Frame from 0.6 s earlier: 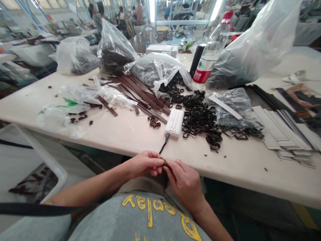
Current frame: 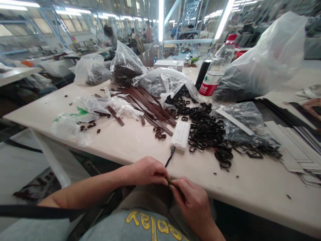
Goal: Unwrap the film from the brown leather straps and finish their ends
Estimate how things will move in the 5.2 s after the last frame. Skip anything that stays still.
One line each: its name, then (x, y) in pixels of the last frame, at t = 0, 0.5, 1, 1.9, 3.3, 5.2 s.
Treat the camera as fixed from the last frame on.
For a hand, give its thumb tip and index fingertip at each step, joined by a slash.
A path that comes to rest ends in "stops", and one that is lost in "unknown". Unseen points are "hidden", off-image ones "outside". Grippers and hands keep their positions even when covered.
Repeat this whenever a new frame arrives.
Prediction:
brown leather strap: (170, 182) (187, 187) (198, 181) (177, 177) (175, 182) (162, 165)
small brown leather loop: hidden hidden (164, 138) (172, 172) hidden hidden
left hand: (168, 179)/(168, 180) (159, 128)/(162, 131) (164, 140)/(165, 135) (178, 167)/(170, 175) (173, 179)/(173, 175) (162, 171)/(169, 168)
right hand: (175, 184)/(172, 188) (183, 184)/(181, 186) (189, 176)/(188, 180) (180, 180)/(177, 181) (177, 186)/(175, 194) unknown

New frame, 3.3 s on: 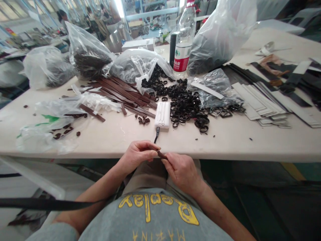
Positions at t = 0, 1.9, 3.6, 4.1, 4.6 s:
brown leather strap: (162, 155) (146, 145) hidden hidden hidden
left hand: (158, 153)/(159, 151) (145, 149)/(154, 145) (121, 146)/(119, 131) (98, 116)/(102, 118) (89, 92)/(89, 94)

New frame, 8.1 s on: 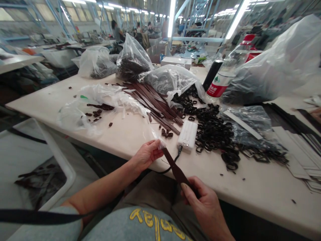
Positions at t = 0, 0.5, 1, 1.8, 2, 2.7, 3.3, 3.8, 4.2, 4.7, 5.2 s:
brown leather strap: (185, 183) (183, 181) (179, 171) (183, 167) (177, 168) (176, 163) (180, 163) (178, 166) (178, 170) (180, 177) (185, 184)
clear plastic film sleeve: (154, 135) (154, 133) (152, 124) (161, 137) (161, 136) (170, 145) (173, 143) (174, 156) (176, 165) (178, 173) (181, 177)
left hand: (161, 139)/(160, 144) (163, 141)/(162, 146) (163, 140)/(164, 142) (164, 140)/(171, 137) (168, 141)/(168, 143) (175, 148)/(178, 150) (177, 148)/(179, 145) (170, 138)/(173, 140) (171, 143)/(174, 140) (176, 154)/(176, 156) (168, 145)/(169, 149)
right hand: (183, 185)/(183, 192) (179, 180)/(181, 188) (181, 177)/(177, 183) (190, 179)/(187, 191) (184, 183)/(174, 181) (179, 174)/(174, 184) (183, 178)/(179, 188) (185, 185)/(180, 193) (182, 186)/(180, 197) (178, 187)/(178, 190) (191, 200)/(189, 205)

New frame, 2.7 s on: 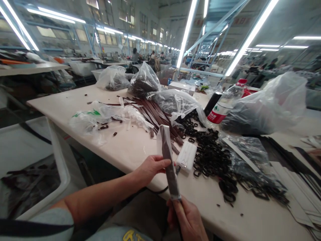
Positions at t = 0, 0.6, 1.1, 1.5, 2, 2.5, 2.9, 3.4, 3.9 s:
brown leather strap: (173, 182) (176, 183) (174, 186) (174, 190) (175, 198) (179, 207) (176, 212) (172, 206) (165, 200)
clear plastic film sleeve: (169, 163) (172, 162) (171, 175) (172, 185) (173, 194) (175, 199) (181, 225) (174, 211) (173, 226)
left hand: (174, 167)/(175, 169) (175, 167)/(177, 164) (170, 156)/(172, 159) (170, 160)/(172, 159) (173, 173)/(174, 176) (167, 163)/(168, 167) (174, 205)/(178, 200) (159, 176)/(160, 175) (163, 188)/(164, 182)
right hand: (175, 195)/(168, 206) (178, 200)/(172, 212) (179, 208)/(173, 218) (176, 209)/(173, 223) (172, 210)/(172, 214) (184, 228)/(181, 234) (177, 213)/(172, 222) (177, 217)/(178, 227) (169, 203)/(169, 216)

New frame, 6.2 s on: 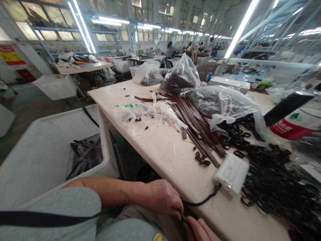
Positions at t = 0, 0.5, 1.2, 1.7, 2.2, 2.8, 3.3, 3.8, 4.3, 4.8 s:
brown leather strap: (184, 220) (197, 226) (221, 237) (202, 219) (207, 226) (204, 236) (199, 234) (200, 234) (197, 226) (196, 219)
small brown leather loop: (146, 128) (146, 128) (179, 174) (196, 209) (205, 222) (195, 218) (200, 232) (199, 224) hidden hidden
left hand: (181, 222)/(180, 218) (146, 129)/(150, 126) (179, 178)/(179, 173) (193, 213)/(199, 208) (206, 231)/(204, 219) (196, 223)/(193, 215) outside/(198, 226) (202, 231)/(198, 218) outside/(204, 232) outside/(209, 237)

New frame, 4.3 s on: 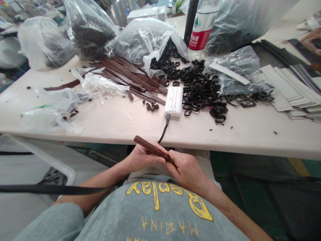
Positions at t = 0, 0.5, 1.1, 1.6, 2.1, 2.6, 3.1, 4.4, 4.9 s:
brown leather strap: (160, 153) (159, 149) hidden (301, 129) (222, 164) (198, 163) (182, 165) (169, 153) (169, 155)
clear plastic film sleeve: hidden (172, 160) (236, 145) (238, 142) (222, 164) (228, 166) (202, 170) hidden hidden
left hand: (165, 161)/(165, 153) (169, 160)/(168, 153) (189, 179)/(195, 155) (185, 167)/(190, 147) (170, 159)/(176, 157) (159, 159)/(165, 155) (161, 160)/(167, 146) (166, 156)/(169, 153) (165, 156)/(165, 154)
right hand: (166, 160)/(167, 163) (170, 155)/(170, 160) unknown

